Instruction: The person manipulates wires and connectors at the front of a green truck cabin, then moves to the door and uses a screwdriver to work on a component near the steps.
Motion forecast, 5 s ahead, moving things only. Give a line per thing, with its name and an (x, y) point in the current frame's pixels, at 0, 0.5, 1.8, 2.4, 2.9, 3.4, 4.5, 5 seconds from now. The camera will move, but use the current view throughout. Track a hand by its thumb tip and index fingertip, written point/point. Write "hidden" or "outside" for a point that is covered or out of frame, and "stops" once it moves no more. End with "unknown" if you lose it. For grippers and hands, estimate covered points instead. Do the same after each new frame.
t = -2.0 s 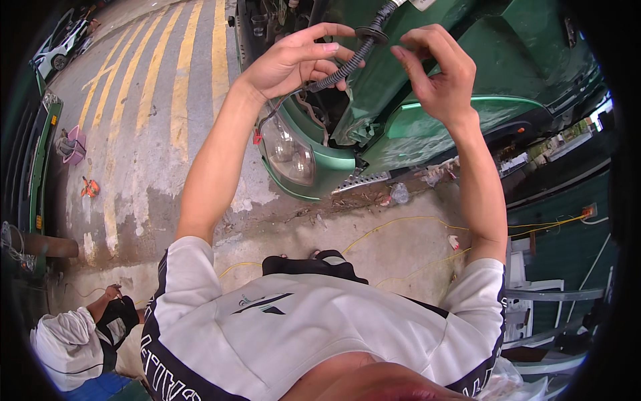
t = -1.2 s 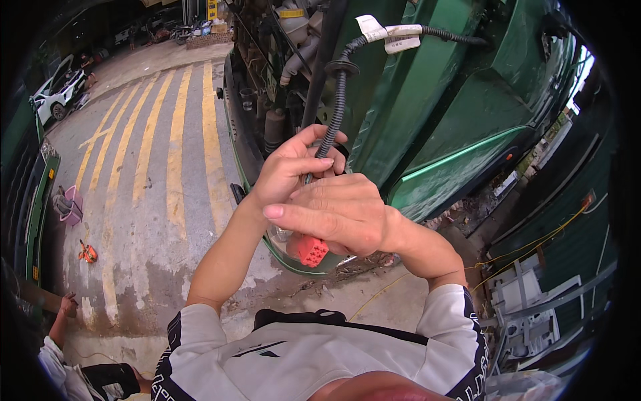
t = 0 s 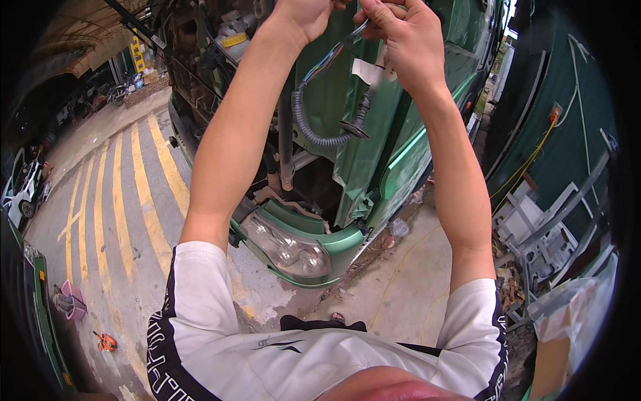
corrugated wiring harness with rubber grommet, white tags and red plug: (340, 139) (361, 154) (406, 158) (346, 147) (338, 142) (392, 168) (343, 133) (355, 147)
right hand: (366, 0)/(370, 5) outside/(373, 3) outside/(388, 1) outside outside outside/(383, 12) outside/(386, 8) outside

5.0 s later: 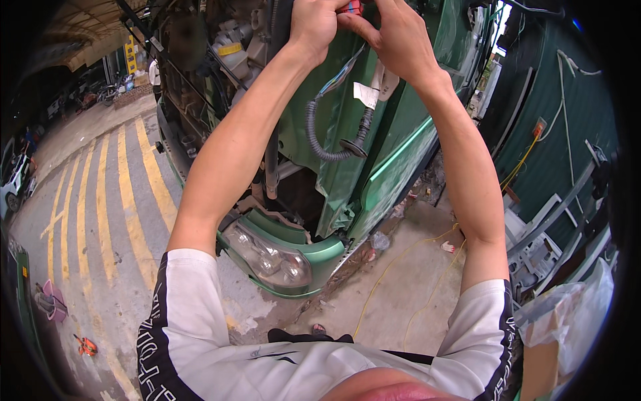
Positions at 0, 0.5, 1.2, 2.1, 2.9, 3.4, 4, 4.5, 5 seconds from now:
corrugated wiring harness with rubber grommet, white tags and red plug: (339, 156) (329, 152) (312, 130) (275, 86) (290, 64) (297, 31) (333, 83) outside (336, 75)
small red socket connector: (348, 6) outside outside outside outside hidden hidden hidden hidden
left hand: outside outside/(346, 0) outside outside outside outside outside outside outside
right hand: (353, 11)/outside (338, 15)/(362, 3) (379, 48)/(386, 37) (302, 125)/(281, 115) (311, 74)/(321, 72) outside outside outside outside

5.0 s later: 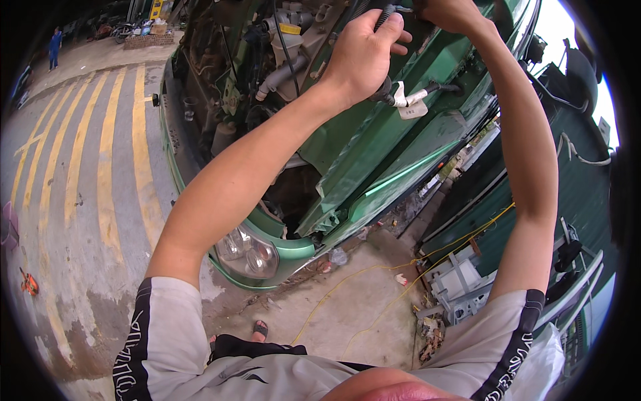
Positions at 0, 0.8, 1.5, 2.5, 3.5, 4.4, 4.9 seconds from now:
corrugated wiring harness with rubber grommet, white tags and red plug: (381, 92) (389, 48) (396, 90) (357, 86) (351, 79) (376, 76) (365, 73)
left hand: (396, 14)/(403, 24) outside/(423, 6) (415, 24)/(409, 7) (431, 17)/(430, 7) (430, 12)/(422, 14) (432, 15)/(423, 12) (431, 25)/(429, 19)
right hand: (434, 11)/(438, 8) (425, 19)/(427, 10) (443, 2)/(447, 3) (453, 169)/(451, 161) (433, 210)/(432, 206) (411, 221)/(409, 218) (397, 223)/(396, 219)

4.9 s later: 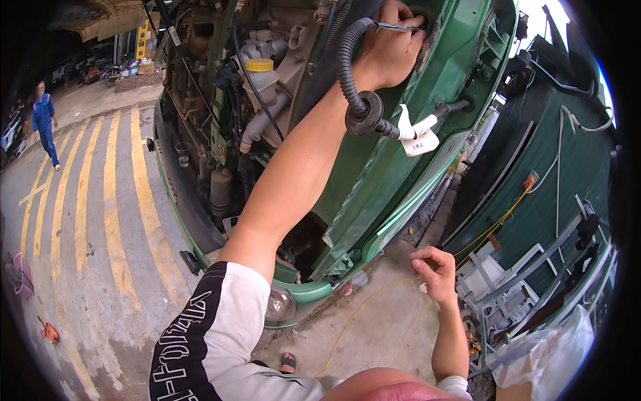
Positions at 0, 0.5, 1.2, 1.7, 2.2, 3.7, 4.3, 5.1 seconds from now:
corrugated wiring harness with rubber grommet, white tags and red plug: (357, 103) (345, 73) (351, 94) (386, 21) (415, 30) (401, 29) (413, 30) (409, 53)
left hand: (424, 31)/(421, 23) (421, 20)/(415, 19) (427, 25)/(421, 20) (406, 32)/(403, 28) (403, 19)/(405, 15) (416, 22)/(411, 14) (418, 31)/(421, 17) (402, 35)/(415, 23)
right hand: (414, 262)/(413, 258) (399, 140)/(411, 90) (375, 48)/(352, 24) (426, 14)/(427, 14) (420, 21)/(406, 3) (471, 157)/(471, 151) (449, 266)/(452, 261) (409, 94)/(421, 72)

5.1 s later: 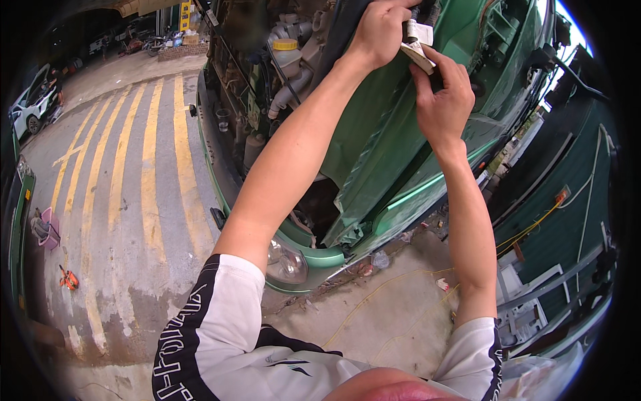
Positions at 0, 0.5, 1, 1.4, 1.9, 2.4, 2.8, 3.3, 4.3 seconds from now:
corrugated wiring harness with rubber grommet, white tags and red plug: (413, 32) (411, 54) (410, 55) (412, 61) (411, 58) (410, 58) (412, 57) (412, 58) (421, 63)
left hand: (405, 15)/(421, 4) outside (418, 1)/(405, 1) outside outside outside outside/(414, 2) outside/(418, 5) (433, 5)/outside
right hand: (414, 71)/(424, 50) (424, 66)/(430, 50) (446, 119)/(450, 111) (455, 159)/(458, 152) (453, 166)/(455, 160) (446, 174)/(449, 167) (457, 182)/(460, 175) (456, 186)/(459, 180) (431, 203)/(433, 197)

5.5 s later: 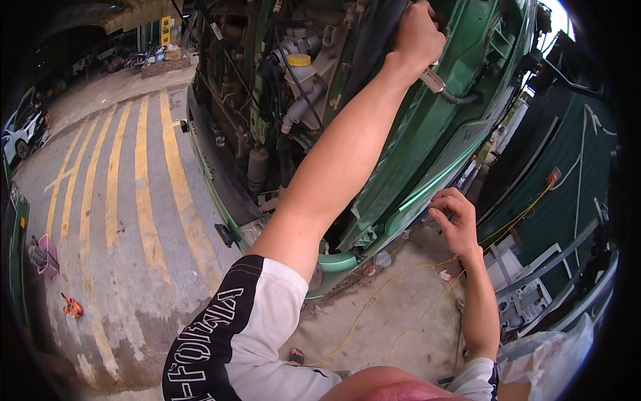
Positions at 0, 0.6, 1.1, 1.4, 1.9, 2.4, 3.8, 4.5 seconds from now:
left hand: (434, 20)/(434, 14) (438, 29)/(433, 20) (437, 26)/(435, 25) (435, 25)/(441, 22) (442, 28)/(440, 27) (439, 28)/(430, 20) (405, 38)/(411, 51) unknown
right hand: (432, 212)/(434, 209) (430, 209)/(431, 206) (427, 208)/(429, 204) (433, 204)/(435, 202) (422, 194)/(424, 192) (434, 206)/(435, 202) unknown

